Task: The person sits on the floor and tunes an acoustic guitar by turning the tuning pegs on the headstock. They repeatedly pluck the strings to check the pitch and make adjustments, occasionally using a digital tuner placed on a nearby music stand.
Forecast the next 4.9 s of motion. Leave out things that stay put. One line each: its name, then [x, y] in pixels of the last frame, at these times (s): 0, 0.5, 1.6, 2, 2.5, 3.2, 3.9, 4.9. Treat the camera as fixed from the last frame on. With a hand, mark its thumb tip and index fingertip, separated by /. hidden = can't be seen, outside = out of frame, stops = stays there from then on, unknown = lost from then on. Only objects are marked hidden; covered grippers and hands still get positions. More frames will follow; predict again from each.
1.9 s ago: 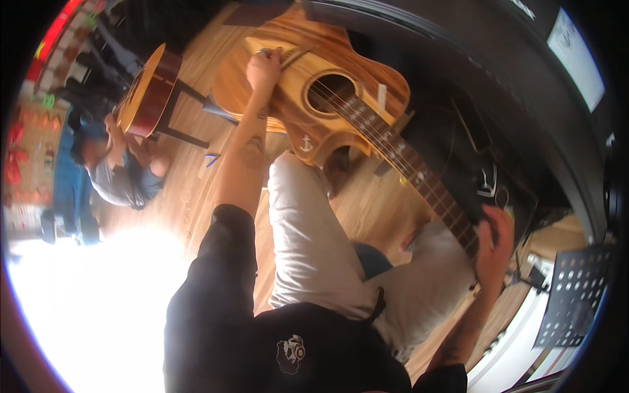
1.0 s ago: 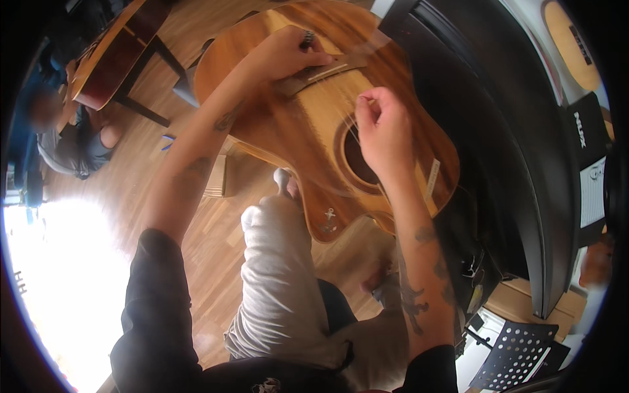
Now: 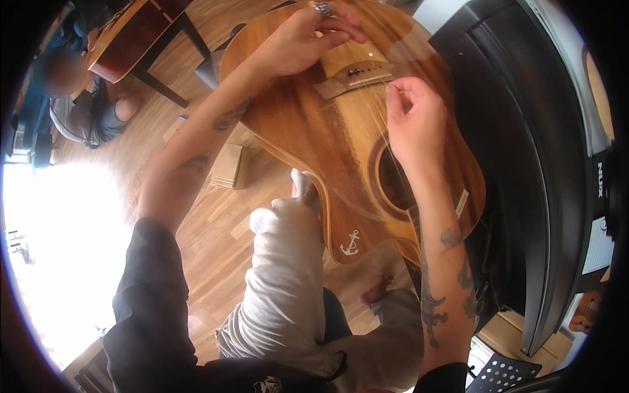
left hand: [344, 37]/[356, 23] [360, 37]/[362, 31] [365, 60]/[372, 58] [367, 66]/[371, 63] [367, 64]/[370, 63] [358, 69]/[363, 62] [358, 72]/[359, 66] [364, 54]/[368, 46]
right hand: [395, 86]/[395, 88] [394, 88]/[393, 90] [382, 89]/[383, 94] [382, 90]/[384, 90] [384, 77]/[385, 80] [381, 76]/[383, 78] [372, 77]/[374, 78] [375, 78]/[373, 79]

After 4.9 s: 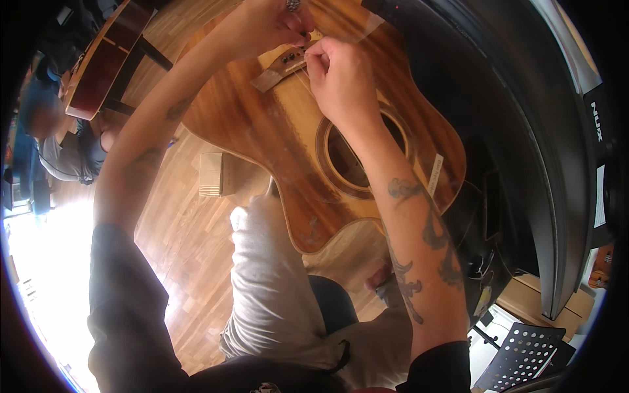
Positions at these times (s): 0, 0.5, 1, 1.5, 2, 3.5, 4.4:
wooden acoustic guitar with anchor sticker: [340, 149] [341, 149] [341, 150] [347, 149] [342, 149] [429, 264] [442, 288]
left hand: [299, 38]/[302, 29] [292, 45]/[294, 38] [294, 48]/[296, 41] [297, 50]/[301, 45] [289, 52]/[300, 44] [341, 136]/[345, 111] [441, 288]/[444, 286]
right hand: [314, 58]/[312, 60] [314, 59]/[312, 61] [310, 57]/[312, 60] [355, 119]/[360, 122] [351, 107]/[353, 112] [434, 357]/[431, 345] [439, 356]/[435, 346]

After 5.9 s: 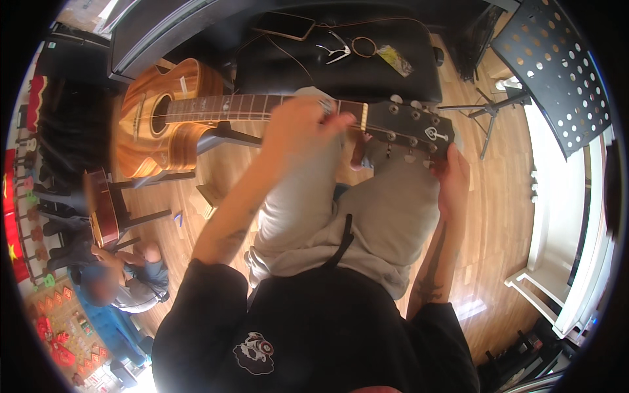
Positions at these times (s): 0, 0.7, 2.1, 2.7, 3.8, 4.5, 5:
wooden acoustic guitar with anchor sticker: [187, 110] [206, 104] [245, 103] [240, 102] [229, 102] [241, 101] [231, 102]
left hand: [351, 120]/[326, 122] [392, 125]/[372, 122] [387, 116]/[362, 118] [389, 118]/[365, 120] [357, 106]/[351, 82] stops
right hand: [454, 144]/[436, 141] [446, 148]/[430, 145] [431, 152]/[411, 162] [430, 154]/[409, 162] [435, 153]/[420, 165] [431, 155]/[420, 160] [433, 157]/[425, 161]

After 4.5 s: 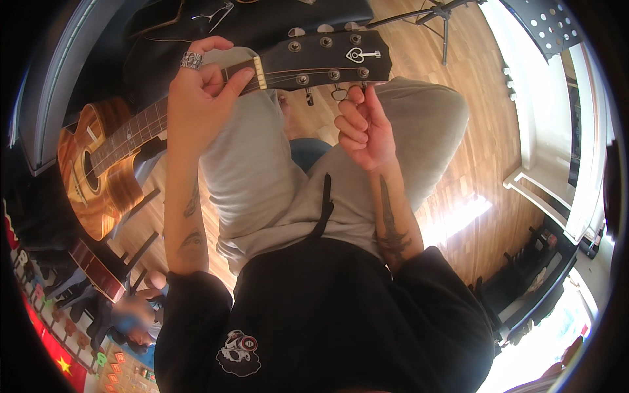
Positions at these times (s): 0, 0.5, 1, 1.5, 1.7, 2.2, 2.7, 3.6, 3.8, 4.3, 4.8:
wooden acoustic guitar with anchor sticker: [116, 147] [111, 152] [114, 149] [116, 147] [114, 150] [110, 152] [112, 151] [102, 160] stops
left hand: [247, 72]/[230, 49] [250, 73]/[230, 49] [248, 73]/[229, 51] [248, 73]/[232, 50] [241, 71]/[230, 46] [242, 72]/[232, 55] [244, 71]/[228, 69] [260, 73]/[236, 75] [263, 74]/[242, 76] [261, 74]/[241, 78] [265, 76]/[240, 81]
right hand: [374, 87]/[359, 99] [377, 88]/[366, 98] [371, 90]/[351, 105] [369, 87]/[353, 107] [368, 88]/[348, 109] [367, 87]/[348, 103] [380, 87]/[361, 105] [380, 83]/[366, 98] [381, 88]/[372, 103] [382, 82]/[373, 103] [383, 89]/[377, 110]

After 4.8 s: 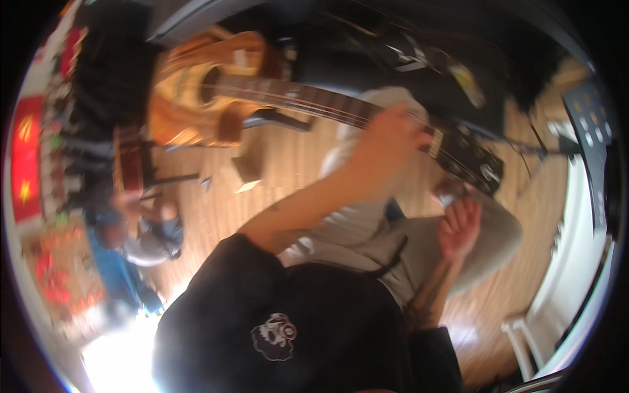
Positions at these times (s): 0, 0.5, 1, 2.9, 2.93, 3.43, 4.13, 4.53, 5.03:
wooden acoustic guitar with anchor sticker: [242, 88] [294, 95] [291, 93] [281, 94] [283, 95] [306, 101] [296, 99] [264, 93] [262, 94]
right hand: [482, 200]/[471, 212] [479, 197]/[462, 208] [478, 198]/[462, 199] [478, 194]/[462, 203] [478, 195]/[463, 203] [475, 193]/[461, 198] [467, 191]/[461, 191] [471, 192]/[466, 188] [476, 193]/[457, 198]

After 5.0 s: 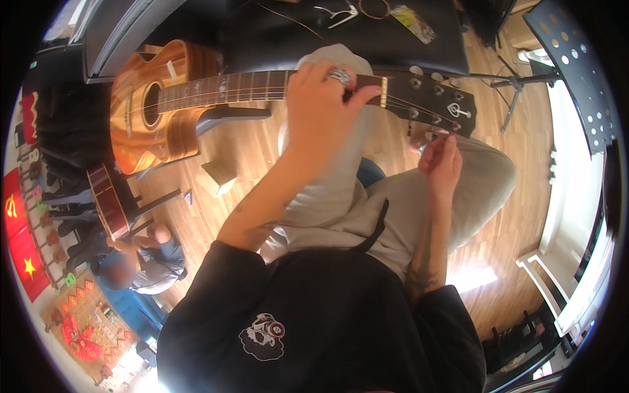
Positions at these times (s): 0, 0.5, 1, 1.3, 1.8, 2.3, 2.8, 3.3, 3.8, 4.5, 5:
wooden acoustic guitar with anchor sticker: [181, 97] [196, 93] [198, 93] [190, 95] [177, 97] [165, 102] [166, 101] [198, 93] [210, 92] [163, 109] [160, 111]
left hand: [373, 95]/[347, 91] [287, 91]/[272, 101] [309, 101]/[290, 103] [298, 111]/[282, 95] [243, 117]/[223, 106] [276, 189]/[265, 192] [302, 197]/[286, 191] [356, 134]/[360, 87] [357, 132]/[367, 89] [354, 132]/[358, 92] [355, 129]/[360, 87]
right hand: [452, 135]/[432, 145] [451, 136]/[428, 145] [451, 136]/[428, 145] [430, 146]/[425, 156] [325, 143]/[363, 91] [271, 142]/[278, 90] [320, 144]/[300, 151] [459, 144]/[443, 155] [443, 139]/[435, 149] [450, 133]/[444, 145] [443, 132]/[437, 139]

